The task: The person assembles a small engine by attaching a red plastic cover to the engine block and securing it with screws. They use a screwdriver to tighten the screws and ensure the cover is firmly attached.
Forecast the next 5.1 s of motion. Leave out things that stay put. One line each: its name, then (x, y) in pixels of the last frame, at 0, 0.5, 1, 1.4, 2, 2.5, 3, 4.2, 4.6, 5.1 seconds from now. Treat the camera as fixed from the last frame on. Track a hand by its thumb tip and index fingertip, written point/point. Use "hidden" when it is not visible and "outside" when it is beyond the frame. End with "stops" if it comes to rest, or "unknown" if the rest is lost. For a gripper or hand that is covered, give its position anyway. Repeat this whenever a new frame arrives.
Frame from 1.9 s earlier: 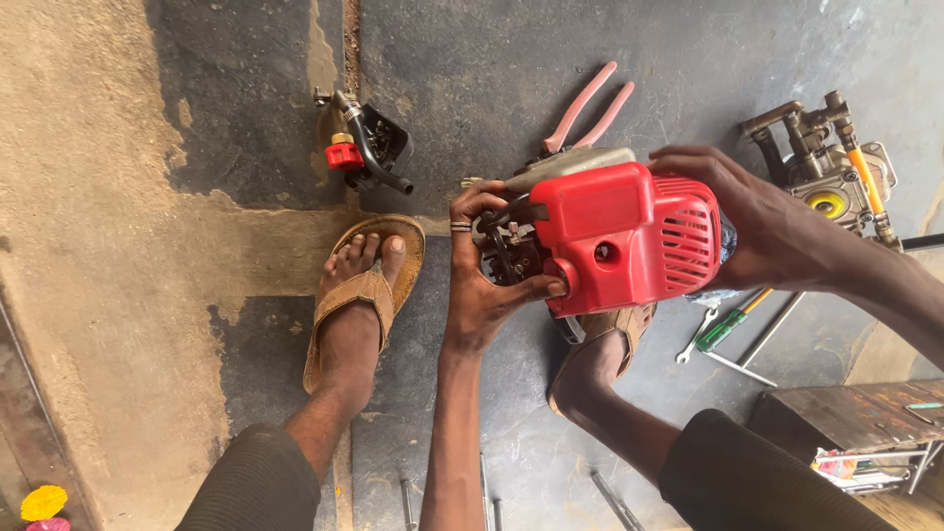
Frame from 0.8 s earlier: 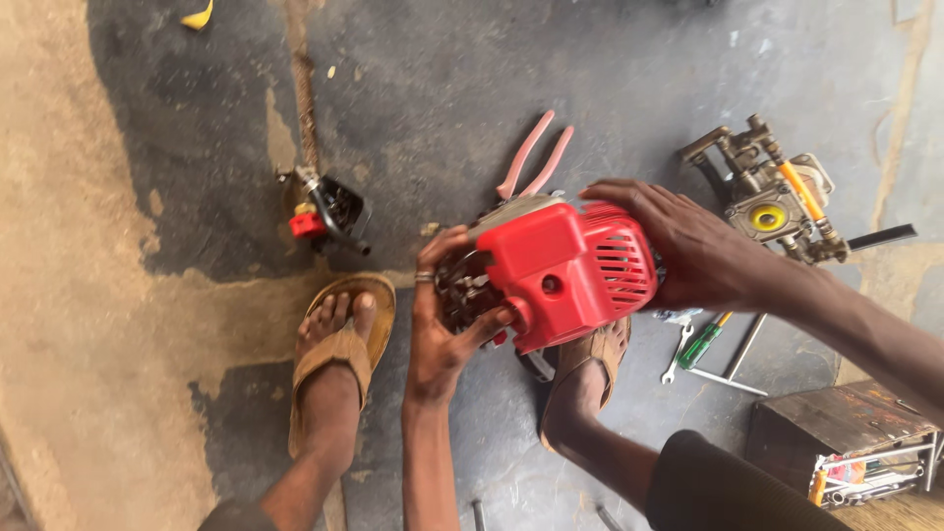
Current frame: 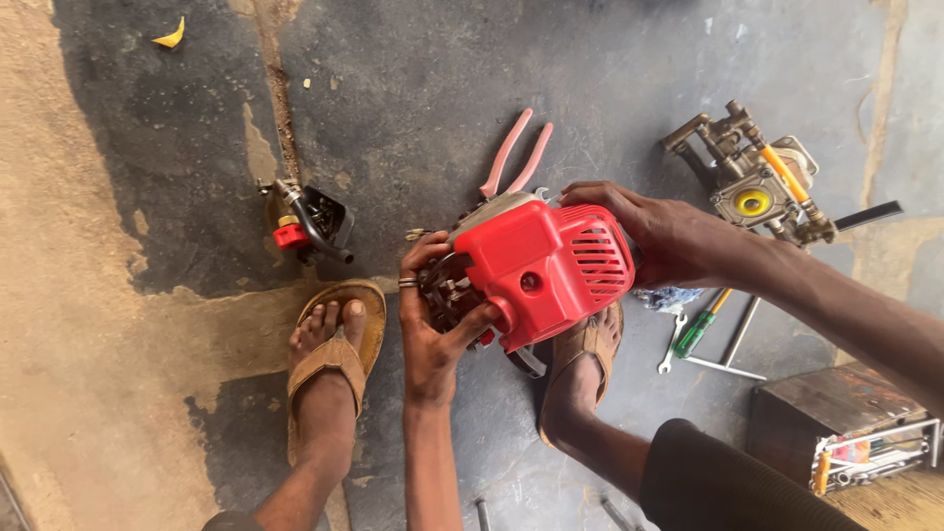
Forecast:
small engine with red plastic cover: (525, 274) (522, 273) (508, 286) (521, 275) (524, 280) (525, 295) (526, 293) (515, 266) (515, 259) (520, 258)
left hand: (496, 311)/(447, 247) (496, 313)/(443, 252) (504, 317)/(453, 251) (512, 314)/(447, 254) (519, 341)/(450, 246) (528, 357)/(474, 257) (526, 355)/(482, 255) (493, 312)/(419, 215) (518, 307)/(416, 205) (515, 293)/(422, 202)
right hand: (601, 291)/(569, 201) (604, 302)/(558, 201) (476, 309)/(454, 222) (526, 255)/(495, 184) (558, 347)/(516, 206) (552, 366)/(519, 238) (563, 354)/(511, 238) (552, 330)/(516, 176) (550, 318)/(518, 163) (549, 130)/(553, 9)

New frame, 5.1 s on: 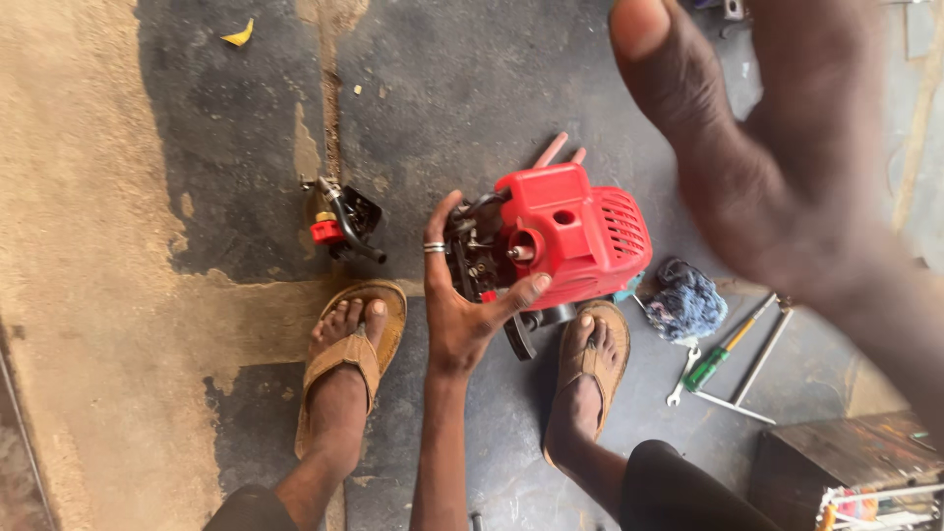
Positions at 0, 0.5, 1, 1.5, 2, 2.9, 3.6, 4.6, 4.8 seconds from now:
small engine with red plastic cover: (549, 248) (548, 257) (546, 249) (546, 236) (545, 254) (539, 288) (562, 246) stops
left hand: (542, 280)/(460, 190) (538, 274)/(455, 187) (537, 277)/(456, 187) (536, 270)/(455, 185) (535, 278)/(457, 190) (539, 345)/(459, 234) (583, 332)/(495, 252) (565, 317)/(510, 276) (556, 302)/(513, 275)
right hand: (593, 113)/(605, 4) (445, 196)/(424, 157) (444, 212)/(423, 159) (490, 149)/(471, 87) (463, 183)/(439, 155) (569, 359)/(562, 226) (597, 325)/(583, 242) (581, 323)/(642, 215) (585, 318)/(639, 212)

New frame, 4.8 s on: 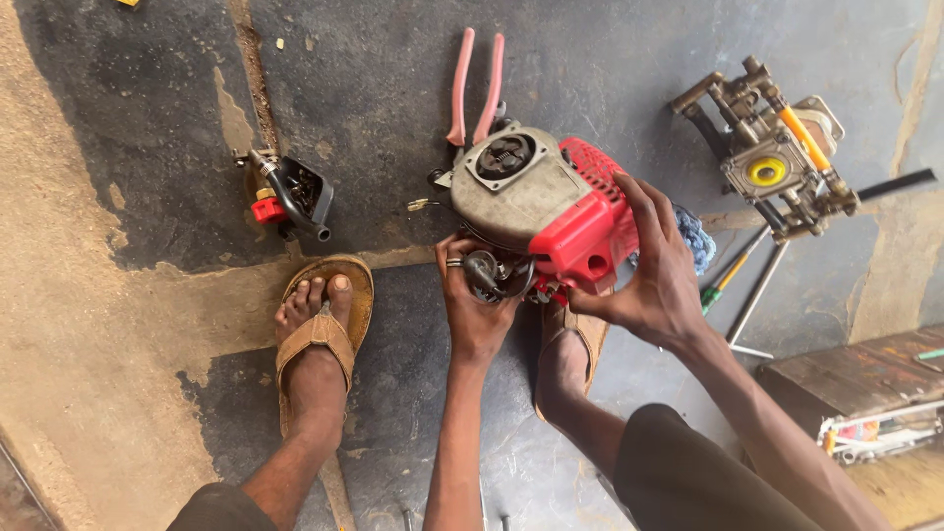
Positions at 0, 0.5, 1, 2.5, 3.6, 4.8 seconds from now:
left hand: (537, 274)/(490, 248) (529, 274)/(484, 248) (527, 270)/(485, 248) (537, 275)/(483, 249) (540, 269)/(486, 272) (527, 268)/(478, 268)
right hand: (566, 291)/(619, 171) (562, 297)/(612, 168) (557, 302)/(627, 173) (563, 295)/(623, 162) (720, 132)/(674, 99) (609, 155)/(595, 139)

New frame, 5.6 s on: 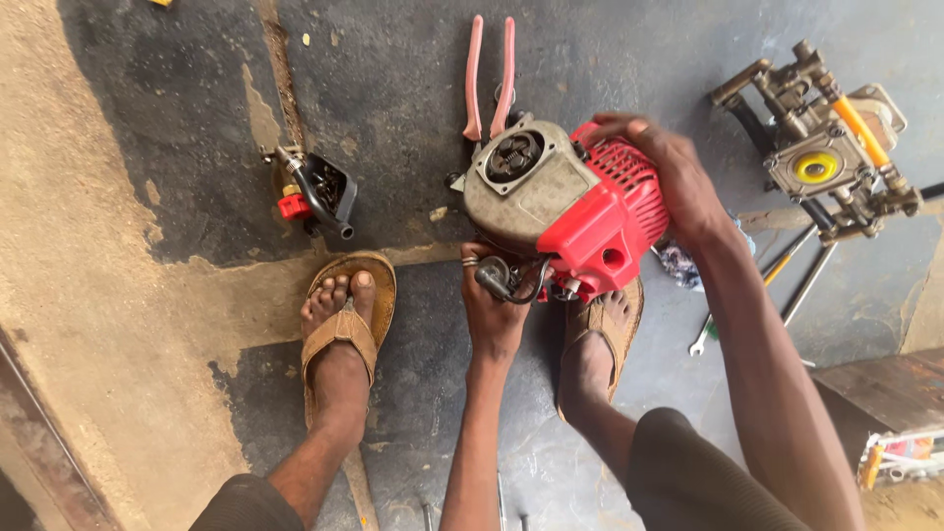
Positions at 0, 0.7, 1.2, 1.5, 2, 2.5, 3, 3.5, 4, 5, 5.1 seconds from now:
small engine with red plastic cover: (558, 209) (574, 228) (519, 249) (517, 241) (530, 230) (545, 230) (544, 238) (553, 236) (555, 242) (539, 255) (539, 252)
left hand: (543, 266)/(505, 259) (475, 246)/(494, 243) (412, 229)/(455, 258) (416, 219)/(422, 235) (614, 307)/(576, 215) (575, 292)/(560, 224) (581, 288)/(564, 227) (588, 286)/(567, 231) (584, 292)/(561, 238) (526, 315)/(562, 250) (526, 309)/(564, 244)
right hand: (641, 124)/(599, 134) (698, 166)/(627, 194) (591, 226)/(583, 217) (580, 221)/(583, 188) (587, 218)/(587, 160) (607, 286)/(613, 212) (615, 288)/(618, 239) (616, 287)/(621, 245) (620, 300)/(624, 225) (595, 308)/(603, 238) (597, 304)/(602, 244)

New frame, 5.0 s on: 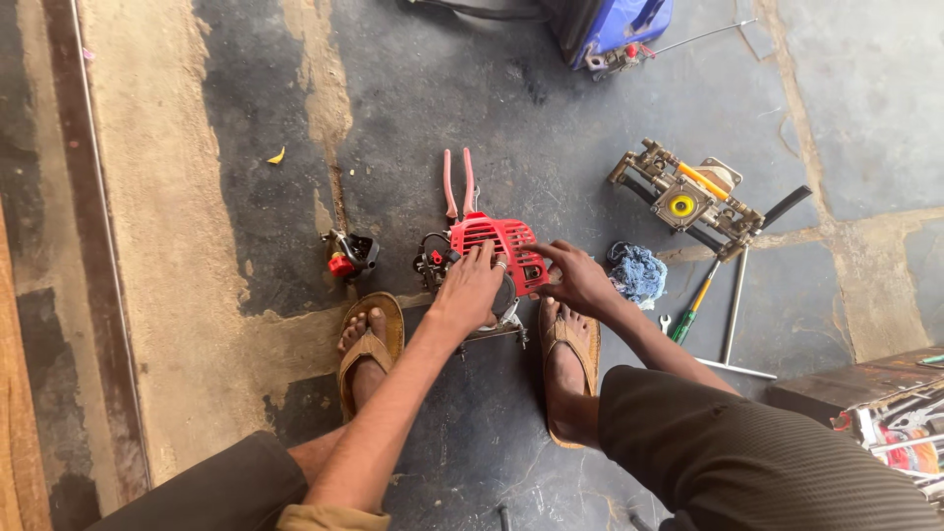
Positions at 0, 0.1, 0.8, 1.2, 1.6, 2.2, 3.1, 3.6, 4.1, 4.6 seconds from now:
right hand: (532, 299)/(523, 246) (532, 295)/(523, 250) (534, 288)/(520, 248) (527, 284)/(517, 243) (517, 289)/(509, 258) (519, 301)/(517, 270) (535, 303)/(536, 245) (529, 317)/(540, 252) (532, 323)/(526, 267) (529, 323)/(527, 267)

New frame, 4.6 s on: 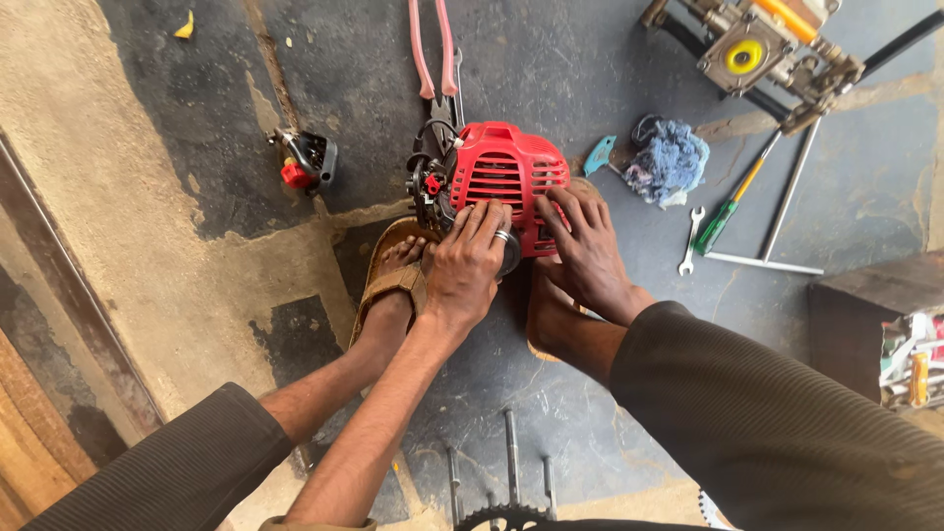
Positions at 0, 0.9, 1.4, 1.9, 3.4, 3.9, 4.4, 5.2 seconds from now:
small engine with red plastic cover: (493, 195) (472, 174) (469, 175) (471, 170) (479, 196) (468, 194) (468, 193) (462, 175)
left hand: (483, 258)/(504, 207) (503, 248)/(479, 169) (502, 246)/(476, 165) (498, 241)/(476, 160) (304, 179)/(300, 158) (308, 182)/(303, 183) (289, 135)/(281, 131) (502, 177)/(496, 173)
right hand: (539, 261)/(538, 195) (540, 218)/(532, 185) (539, 224)/(527, 192) (535, 221)/(529, 194) (540, 220)/(528, 199) (528, 223)/(518, 201) (530, 226)/(521, 200) (527, 231)/(519, 202)

